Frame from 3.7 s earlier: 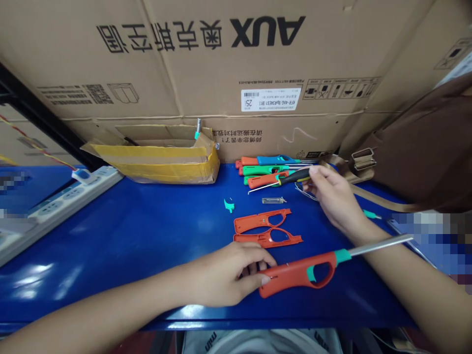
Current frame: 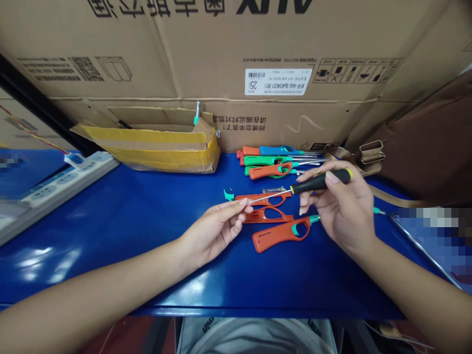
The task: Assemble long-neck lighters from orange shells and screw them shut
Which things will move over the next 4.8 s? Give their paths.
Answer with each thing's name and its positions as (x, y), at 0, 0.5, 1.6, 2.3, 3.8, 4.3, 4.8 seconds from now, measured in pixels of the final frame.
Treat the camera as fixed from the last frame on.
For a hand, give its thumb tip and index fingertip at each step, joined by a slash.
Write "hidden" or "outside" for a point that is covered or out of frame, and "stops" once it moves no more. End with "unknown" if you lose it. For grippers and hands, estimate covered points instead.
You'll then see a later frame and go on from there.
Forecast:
assembled orange long-neck lighter: (289, 232) (289, 232) (288, 232) (284, 232) (278, 238) (283, 235) (277, 238)
black and yellow screwdriver: (302, 187) (299, 187) (314, 204) (302, 215) (281, 214) (278, 214) (284, 219)
left hand: (246, 202)/(249, 204) (240, 203)/(243, 201) (259, 241)/(267, 219) (263, 254)/(273, 232) (263, 254)/(270, 240) stops
right hand: (325, 173)/(325, 173) (320, 178)/(319, 175) (327, 188)/(327, 180) (301, 217)/(305, 202) (264, 230)/(259, 193) (283, 216)/(262, 188) (275, 227)/(261, 197)

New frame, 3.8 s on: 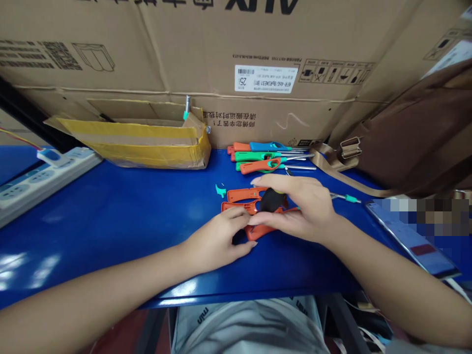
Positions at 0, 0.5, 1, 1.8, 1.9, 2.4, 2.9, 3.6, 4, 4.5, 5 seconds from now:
black and yellow screwdriver: (270, 202) (267, 201) (273, 205) (278, 207) (271, 207) (271, 203) (274, 209) (275, 208) (272, 207) (270, 205) (276, 204)
right hand: (255, 218)/(249, 183) (272, 203)/(252, 178) (265, 214)/(252, 186) (269, 212)/(259, 187) (283, 209)/(255, 184) (267, 208)/(254, 185) (268, 218)/(252, 192) (269, 214)/(254, 191) (273, 208)/(254, 189) (275, 207)/(250, 182) (258, 210)/(255, 192)

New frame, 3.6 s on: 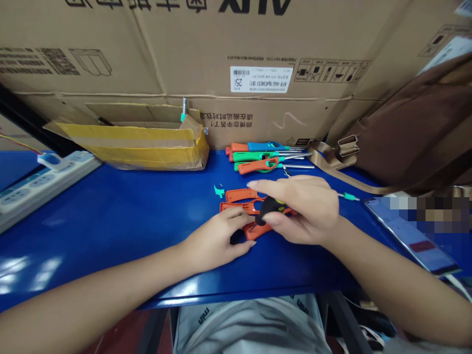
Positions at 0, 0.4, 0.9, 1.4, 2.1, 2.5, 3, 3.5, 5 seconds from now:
assembled orange long-neck lighter: (263, 228) (270, 224) (269, 224) (261, 230) (262, 229) (261, 230) (255, 234) (254, 234) (267, 228)
black and yellow screwdriver: (269, 207) (267, 207) (265, 205) (271, 203) (262, 207) (261, 209) (266, 214) (259, 228) (258, 224)
right hand: (263, 213)/(249, 191) (268, 207)/(249, 189) (269, 206)/(244, 183) (254, 210)/(250, 192) (263, 212)/(241, 189) (257, 216)/(241, 197) (251, 230)/(246, 204) (262, 242)/(237, 219) (251, 230)/(238, 219)

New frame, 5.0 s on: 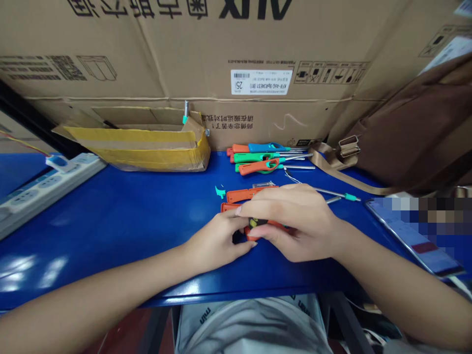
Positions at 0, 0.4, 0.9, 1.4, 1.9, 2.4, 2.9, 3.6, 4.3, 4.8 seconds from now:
assembled orange long-neck lighter: (267, 228) (263, 231) (266, 236) (248, 209) (249, 155) (257, 152) (263, 155) (263, 156) (259, 157) (259, 157)
black and yellow screwdriver: (257, 223) (265, 203) (281, 172) (309, 151) (327, 144) (318, 149) (311, 164) (315, 171) (320, 181) (320, 181)
orange lighter shell half: (230, 207) (230, 207) (230, 207) (230, 207) (230, 207) (230, 207) (230, 207) (230, 207) (266, 237) (270, 239)
orange lighter shell half: (244, 195) (244, 195) (244, 195) (244, 195) (244, 195) (244, 195) (244, 195) (244, 195) (257, 199) (252, 202)
left hand: (253, 240)/(256, 235) (249, 243)/(254, 236) (241, 255)/(242, 246) (209, 210)/(220, 201) (234, 166)/(227, 166) (248, 158)/(244, 150) (258, 167)/(257, 153) (255, 167)/(260, 153) (258, 239)/(260, 236) (258, 250)/(263, 233)
right hand: (250, 229)/(238, 218) (253, 206)/(243, 188) (287, 159)/(290, 164) (311, 147)/(317, 147) (338, 148)/(340, 147) (329, 150)/(330, 151) (306, 170)/(302, 158) (307, 175)/(300, 169) (274, 215)/(271, 221) (268, 209)/(263, 212)

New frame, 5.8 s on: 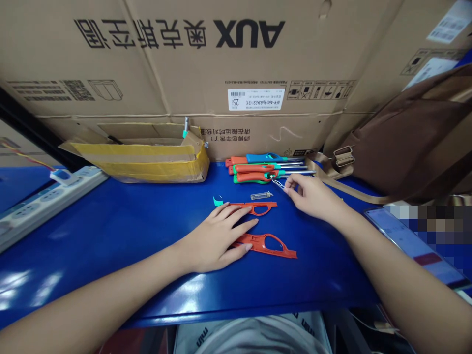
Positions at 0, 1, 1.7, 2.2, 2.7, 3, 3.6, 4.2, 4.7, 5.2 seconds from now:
orange lighter shell half: (262, 245) (242, 227) (245, 229) (245, 230) (236, 230) (236, 231) (255, 228) (245, 229) stops
small green plastic trigger: (218, 202) hidden hidden (220, 201) (252, 227) (254, 222) (259, 224) (259, 222) (255, 222) (254, 220)
metal nozzle tube with wires: (288, 190) (269, 231) (293, 233) (293, 233) (293, 233) (293, 233) (293, 233) (270, 229) (264, 229) (263, 228)
left hand: (250, 248)/(259, 224) (238, 236)/(243, 223) (240, 232)/(245, 217) (213, 202)/(215, 202) (246, 230)/(244, 231) (249, 232)/(247, 227) (252, 242)/(252, 242) (242, 222)/(242, 222) stops
right hand: (288, 190)/(288, 192) (270, 229)/(271, 230) (275, 198)/(270, 199) (269, 201)/(263, 199) (255, 231)/(248, 224) (256, 224)/(253, 227) (260, 223)/(267, 221) (271, 225)/(271, 229) (265, 227)/(268, 232) (264, 223)/(267, 230)

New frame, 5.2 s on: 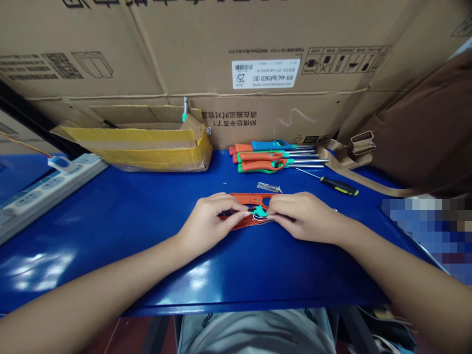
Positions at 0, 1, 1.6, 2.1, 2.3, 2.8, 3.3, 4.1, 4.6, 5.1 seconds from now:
orange lighter shell half: (249, 220) (246, 219) (246, 220) (245, 222) (248, 222) (251, 221) (253, 223) (258, 225) (262, 221) (259, 220)
small green plastic trigger: (260, 211) (257, 211) (257, 212) (256, 214) (256, 215) (257, 215) (258, 219) (262, 226) (262, 223) (261, 221)
metal nozzle tube with wires: (269, 220) (270, 220) (270, 220) (271, 222) (270, 223) (270, 222) (268, 224) (271, 229) (290, 223) (284, 214)
left hand: (248, 213)/(249, 214) (246, 225)/(250, 215) (248, 231)/(249, 218) (250, 231)/(250, 223) (251, 231)/(251, 224) (250, 228)/(251, 225) (250, 230)/(252, 226) (251, 234)/(269, 221) (249, 232)/(267, 222) (248, 229)/(263, 221)
right hand: (271, 215)/(274, 223) (270, 214)/(272, 220) (269, 214)/(270, 219) (268, 214)/(270, 220) (269, 216)/(270, 223) (269, 216)/(272, 223) (270, 221)/(272, 229) (265, 227)/(274, 225) (289, 226)/(293, 226) (283, 215)/(280, 219)

